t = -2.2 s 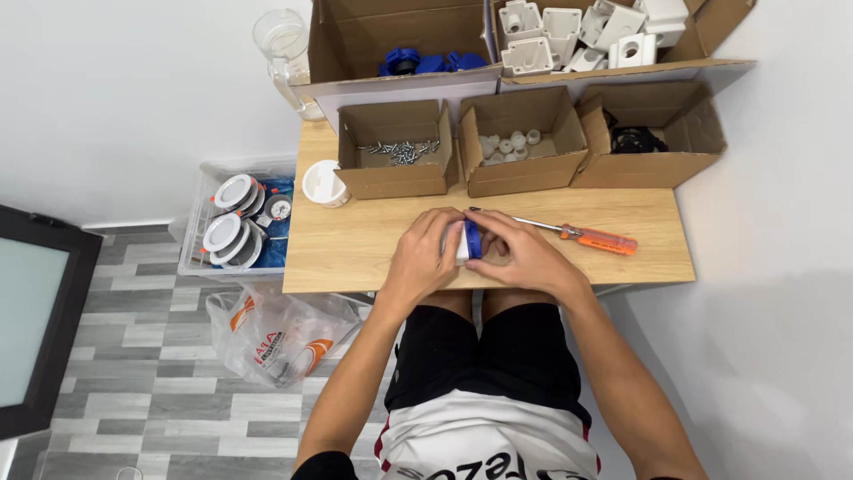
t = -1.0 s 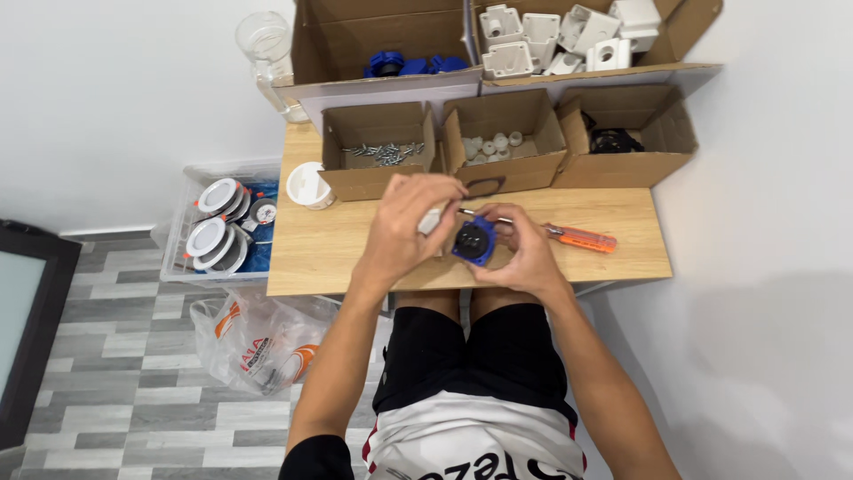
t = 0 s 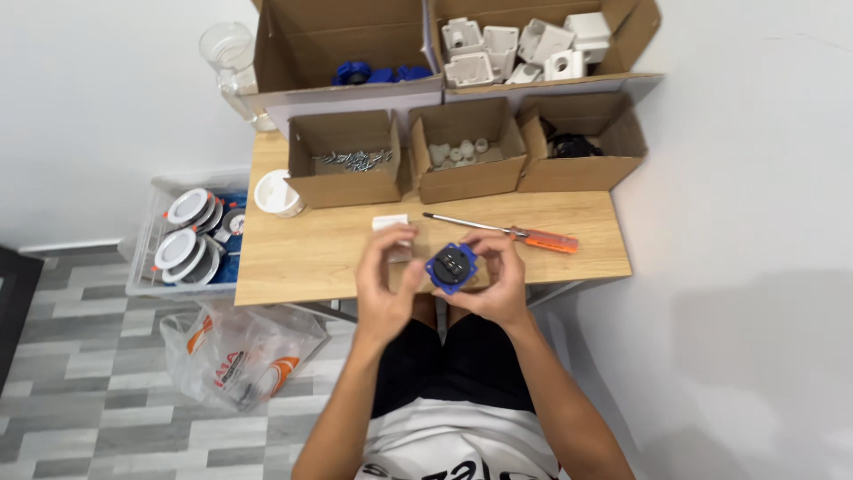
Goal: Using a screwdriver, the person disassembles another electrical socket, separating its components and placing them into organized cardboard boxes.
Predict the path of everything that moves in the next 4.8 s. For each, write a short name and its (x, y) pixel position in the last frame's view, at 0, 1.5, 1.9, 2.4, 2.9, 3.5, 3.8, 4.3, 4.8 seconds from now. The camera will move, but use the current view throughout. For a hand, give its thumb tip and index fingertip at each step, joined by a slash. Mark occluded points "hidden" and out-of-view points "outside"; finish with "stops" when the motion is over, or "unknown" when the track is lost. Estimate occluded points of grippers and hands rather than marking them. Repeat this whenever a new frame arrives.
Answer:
blue socket with flip lid and black back: (452, 267) (373, 284) (379, 283) (382, 286) (384, 287) (378, 292) (380, 291) (376, 288) (384, 288)
orange-handled screwdriver: (517, 233) (454, 331) (460, 330) (454, 349) (453, 339) (441, 355) stops
left hand: (421, 258)/(413, 233) (345, 274)/(366, 265) (359, 278)/(372, 268) (368, 277)/(378, 274) (369, 276)/(380, 273) (362, 281)/(372, 279) (363, 281)/(374, 279) (358, 277)/(369, 275) (369, 276)/(379, 276)
right hand: (435, 290)/(477, 254) (473, 363)/(458, 332) (480, 356)/(463, 332) (467, 380)/(455, 341) (467, 364)/(454, 341) (455, 385)/(443, 349) (455, 373)/(445, 347) (455, 376)/(445, 349) (457, 386)/(445, 351)

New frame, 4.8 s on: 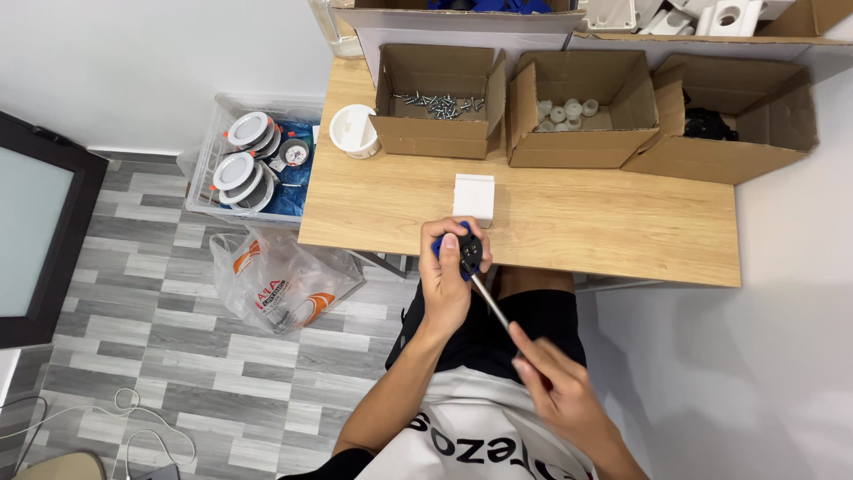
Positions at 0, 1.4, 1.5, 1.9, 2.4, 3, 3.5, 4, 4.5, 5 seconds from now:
blue socket with flip lid and black back: (465, 251) (443, 239) (452, 240) (458, 255) (488, 257) (493, 265) (506, 271) (521, 283) (516, 278) (514, 280)
orange-handled screwdriver: (509, 328) (586, 237) (582, 228) (572, 220) (593, 229) stops
left hand: (453, 236)/(461, 237) (440, 252)/(430, 199) (466, 261)/(432, 200) (477, 278)/(459, 227) (471, 267)/(481, 228) (462, 260)/(491, 227) (475, 268)/(503, 235) (494, 284)/(530, 259) stops
right hand: (518, 364)/(513, 327) (593, 258)/(595, 239) (589, 250)/(591, 231) (576, 236)/(577, 220) (528, 294)/(534, 258) (500, 293)/(493, 267) (526, 278)/(521, 251) (545, 238)/(532, 239) (532, 227)/(522, 241) (532, 228)/(521, 241)

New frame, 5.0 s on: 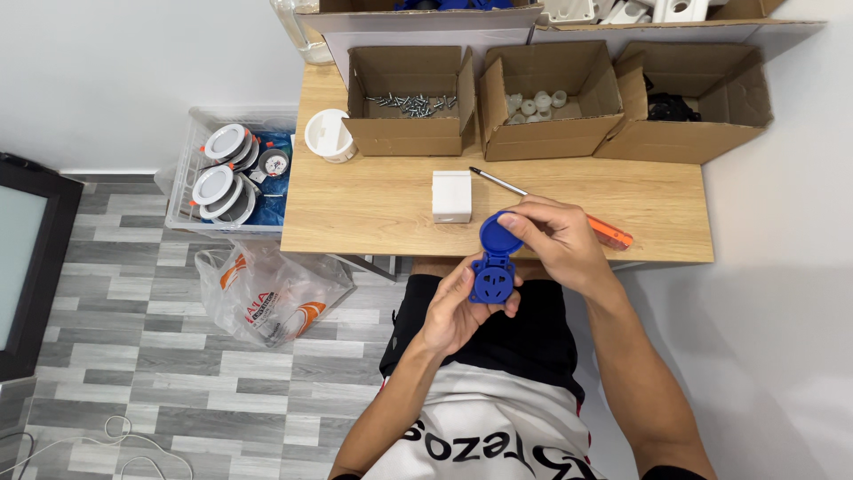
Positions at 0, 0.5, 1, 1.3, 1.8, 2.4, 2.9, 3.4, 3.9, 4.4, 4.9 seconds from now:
blue socket with flip lid and black back: (494, 268) (497, 269) (476, 266) (469, 265) (470, 267) (478, 274) (474, 274) (474, 272) (473, 272) (483, 275) (496, 264)
left hand: (469, 272)/(504, 251) (470, 271)/(506, 251) (450, 261)/(482, 235) (439, 255)/(470, 230) (441, 254)/(473, 230) (451, 274)/(487, 253) (445, 265)/(479, 241) (444, 268)/(477, 234) (467, 284)/(460, 232) (499, 302)/(475, 252) (464, 268)/(473, 236)
right hand: (507, 216)/(498, 229) (510, 216)/(499, 228) (487, 269)/(479, 248) (474, 294)/(475, 263) (476, 295)/(476, 272) (504, 241)/(499, 233) (487, 293)/(489, 277) (483, 293)/(481, 289) (490, 294)/(494, 268) (501, 282)/(501, 253) (522, 274)/(522, 254)

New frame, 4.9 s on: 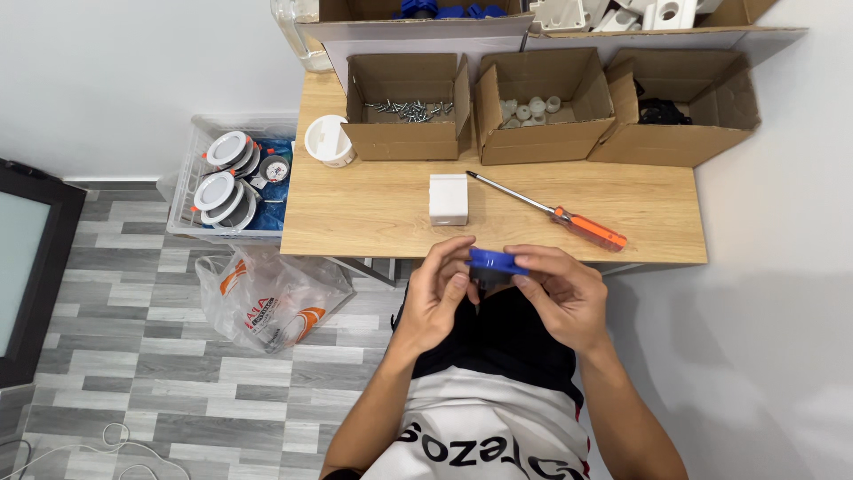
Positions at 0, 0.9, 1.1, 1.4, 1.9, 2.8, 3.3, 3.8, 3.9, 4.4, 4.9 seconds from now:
blue socket with flip lid and black back: (493, 268) (504, 254) (508, 259) (503, 262) (510, 234) (499, 213) (504, 212) (497, 164) (502, 150) outside (419, 3)
left hand: (462, 271)/(470, 240) (486, 268)/(472, 230) (507, 283)/(488, 238) (509, 286)/(482, 246) (508, 254)/(494, 218) (510, 241)/(494, 167) (521, 249)/(504, 164) (519, 138)/(494, 126) (521, 132)/(502, 108) (495, 30)/outside outside
right hand: (518, 277)/(518, 258) (507, 275)/(525, 240) (501, 274)/(523, 264) (502, 290)/(528, 279) (506, 255)/(512, 211) (482, 242)/(533, 183) (484, 235)/(523, 176) (485, 187)/(509, 133) (489, 180)/(523, 112) (465, 196)/(490, 123) (439, 223)/(442, 178)

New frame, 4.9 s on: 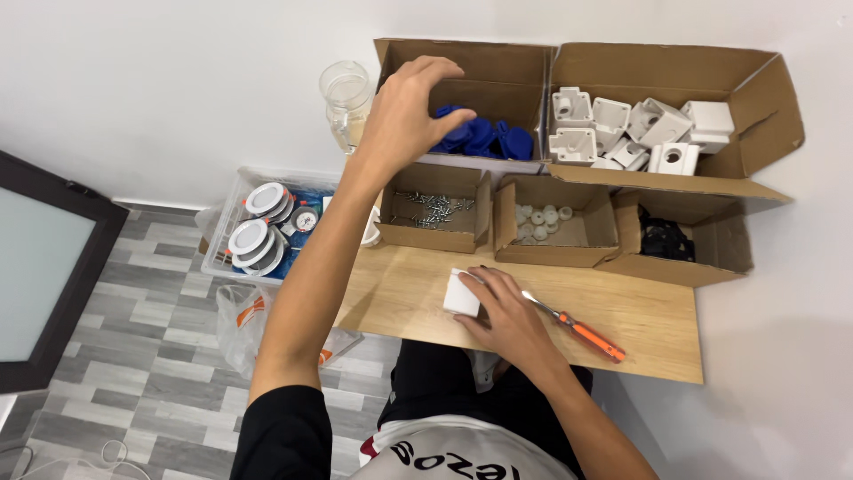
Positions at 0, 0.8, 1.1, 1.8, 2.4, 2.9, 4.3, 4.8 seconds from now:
white plastic socket housing: (462, 293) (519, 308) (514, 287) (516, 302) (502, 300) (519, 306) (516, 295) (510, 293)
left hand: (471, 112)/(460, 73) (494, 312)/(507, 263) (506, 325)/(495, 255) (507, 338)/(500, 300) (499, 328)/(491, 305) (507, 329)/(500, 312) (517, 317)/(516, 284) (501, 302)/(501, 260)
right hand: (455, 316)/(462, 276) (506, 335)/(539, 282) (520, 339)/(537, 270) (509, 344)/(532, 276) (498, 346)/(525, 266) (529, 339)/(541, 274) (537, 313)/(532, 266) (522, 322)/(529, 274)

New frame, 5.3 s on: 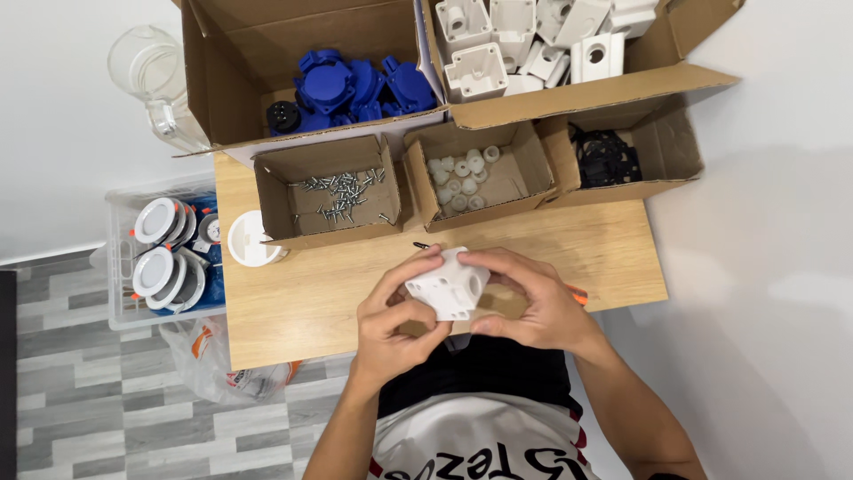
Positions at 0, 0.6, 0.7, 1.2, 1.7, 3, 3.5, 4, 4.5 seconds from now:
white plastic socket housing: (449, 284) (569, 36) (545, 54) (525, 70) stops
assembled white and blue socket: hidden hidden hidden hidden hidden (273, 242) (166, 294) (387, 325) (433, 318)
left hand: (459, 314)/(433, 330) (427, 342)/(415, 358) (426, 349)/(411, 361) (317, 349)/(316, 365) (135, 261)/(147, 257) (289, 245)/(264, 230) (192, 298)/(144, 300) (392, 350)/(371, 313) (415, 326)/(428, 304)
right hand: (469, 329)/(464, 257) (548, 68)/(566, 9) (531, 78)/(541, 42) (496, 212)/(491, 199) (401, 337)/(393, 320) (396, 322)/(394, 315) (403, 336)/(397, 325) (422, 352)/(410, 292) (443, 333)/(438, 293)

